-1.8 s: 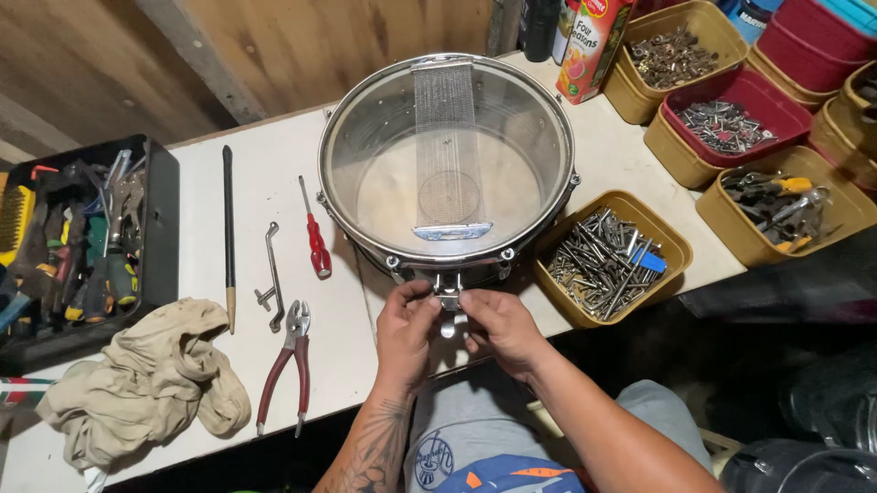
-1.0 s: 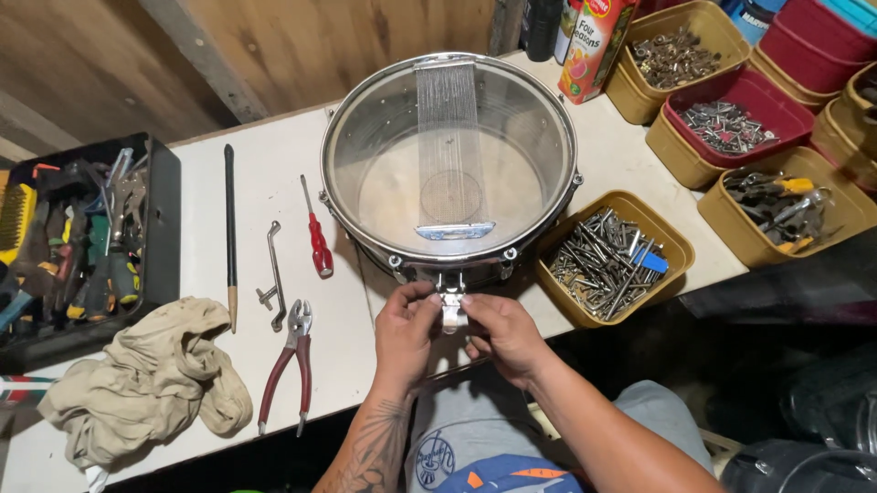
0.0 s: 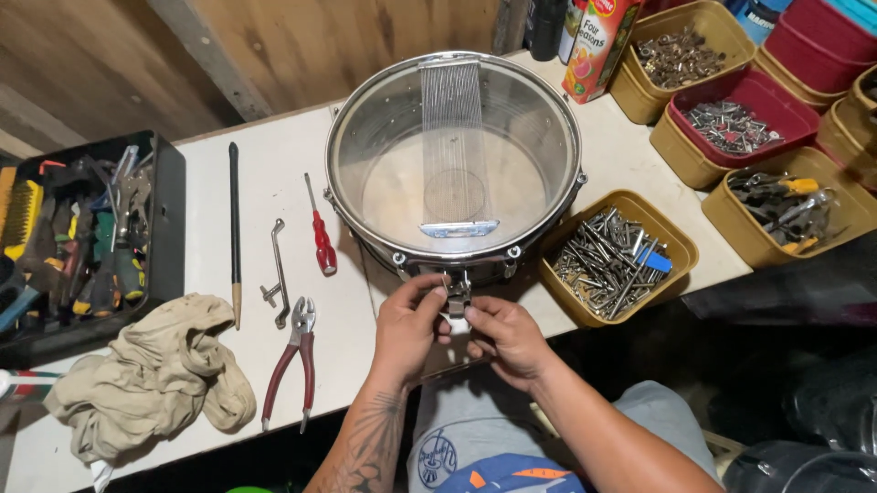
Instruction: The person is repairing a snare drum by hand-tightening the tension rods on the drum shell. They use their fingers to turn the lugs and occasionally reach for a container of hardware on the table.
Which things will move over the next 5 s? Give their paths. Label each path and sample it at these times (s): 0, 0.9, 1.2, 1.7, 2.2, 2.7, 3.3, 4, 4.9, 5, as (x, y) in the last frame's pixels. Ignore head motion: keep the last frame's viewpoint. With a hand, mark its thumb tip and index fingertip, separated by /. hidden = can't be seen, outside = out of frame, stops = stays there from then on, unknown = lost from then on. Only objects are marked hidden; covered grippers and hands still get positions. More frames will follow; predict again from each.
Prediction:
left hand: (441, 289)/(446, 282) (459, 294)/(459, 283) (457, 296)/(461, 286) (454, 288)/(460, 281) (452, 295)/(459, 285) (450, 293)/(458, 285) (455, 294)/(462, 285) (435, 285)/(439, 283) (449, 304)/(449, 292) (450, 302)/(448, 294)
right hand: (460, 309)/(454, 305) (461, 313)/(455, 308) (460, 316)/(456, 311) (462, 313)/(452, 316) (462, 316)/(457, 313) (469, 305)/(462, 328) (461, 311)/(459, 284) (456, 308)/(463, 289) stops

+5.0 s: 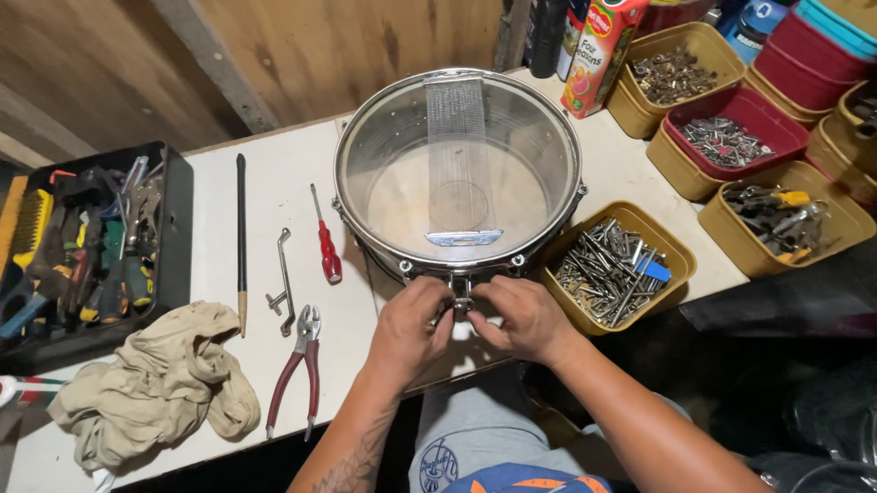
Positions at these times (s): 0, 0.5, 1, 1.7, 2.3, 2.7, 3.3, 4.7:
left hand: (456, 307)/(455, 299) (458, 311)/(455, 309) (447, 301)/(448, 283) (456, 299)/(454, 294) (453, 332)/(455, 317) (451, 317)/(454, 326) (458, 311)/(452, 316) (451, 315)/(453, 324)
right hand: (471, 313)/(472, 295) (466, 315)/(471, 303) (465, 313)/(469, 301) (482, 319)/(474, 300) (469, 318)/(474, 306) (474, 319)/(480, 301) (464, 314)/(469, 329) (459, 316)/(472, 324)

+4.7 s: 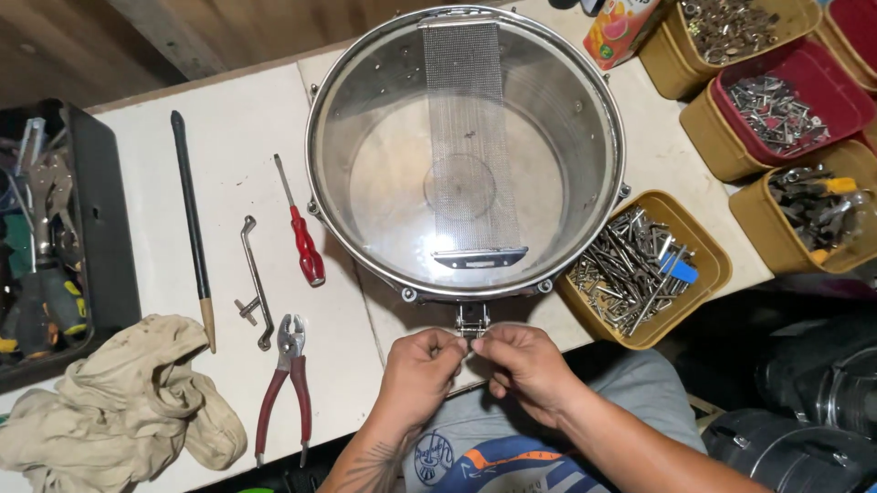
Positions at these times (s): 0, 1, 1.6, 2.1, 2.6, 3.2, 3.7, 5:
left hand: (463, 341)/(466, 353) (468, 339)/(462, 354) (465, 340)/(464, 356) (462, 345)/(459, 356) (469, 351)/(480, 337) (463, 357)/(471, 327) (466, 360)/(474, 326) (468, 340)/(466, 347)
right hand: (472, 344)/(487, 354) (471, 349)/(491, 358) (475, 344)/(506, 355) (472, 349)/(474, 357) (473, 352)/(488, 358) (472, 350)/(477, 355) (474, 355)/(479, 361) (474, 352)/(484, 355)

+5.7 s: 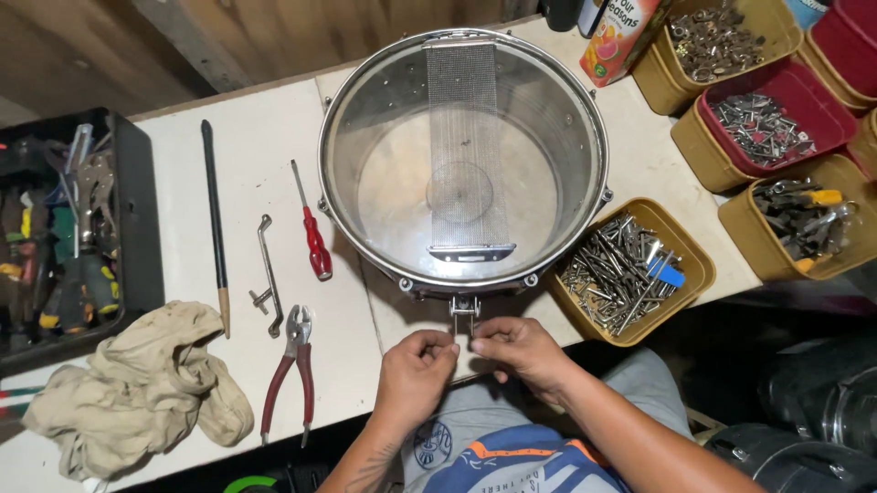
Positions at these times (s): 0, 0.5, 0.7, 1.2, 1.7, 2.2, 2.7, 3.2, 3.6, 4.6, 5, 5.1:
left hand: (454, 349)/(455, 347) (496, 421)/(488, 434) (557, 447)/(572, 413) outside/(643, 478) (610, 427)/(614, 448) (571, 371)/(566, 391) (594, 414)/(597, 403) (581, 434)/(582, 420) (601, 445)/(588, 439) (473, 364)/(476, 360) (468, 343)/(469, 340) (471, 343)/(469, 342)
right hand: (472, 346)/(474, 341) (528, 398)/(512, 388) (549, 474)/outside (648, 427)/(626, 404) (674, 446)/(656, 426) (675, 443)/(658, 424) (651, 426)/(637, 403) (578, 420)/(557, 391) (596, 432)/(571, 395) (489, 352)/(471, 304) (482, 324)/(486, 313) (484, 322)/(489, 315)

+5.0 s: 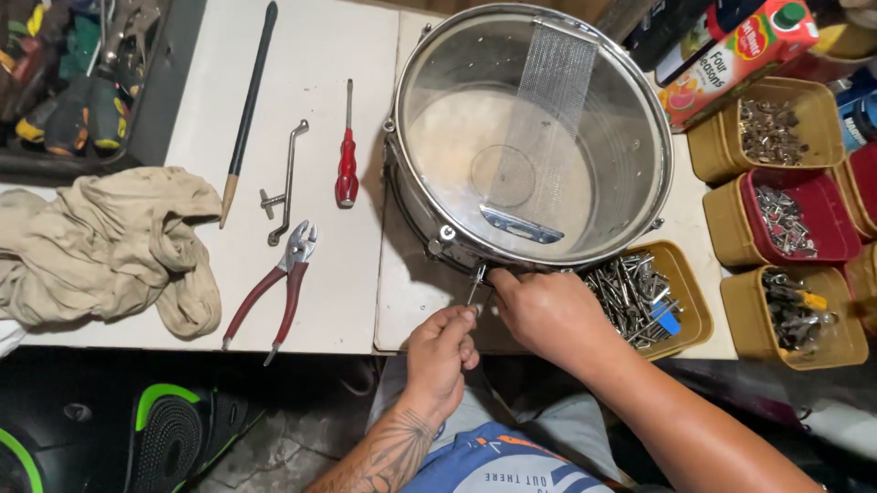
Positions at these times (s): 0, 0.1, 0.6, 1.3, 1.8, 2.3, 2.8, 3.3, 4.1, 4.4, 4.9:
left hand: (471, 316)/(472, 313) (474, 316)/(471, 315) (479, 313)/(476, 313) (480, 304)/(479, 320) (484, 308)/(481, 312) (482, 314)/(472, 306) (468, 311)/(476, 306) (446, 302)/(464, 298) (481, 300)/(482, 307) (485, 306)/(477, 305) (471, 302)/(478, 314)

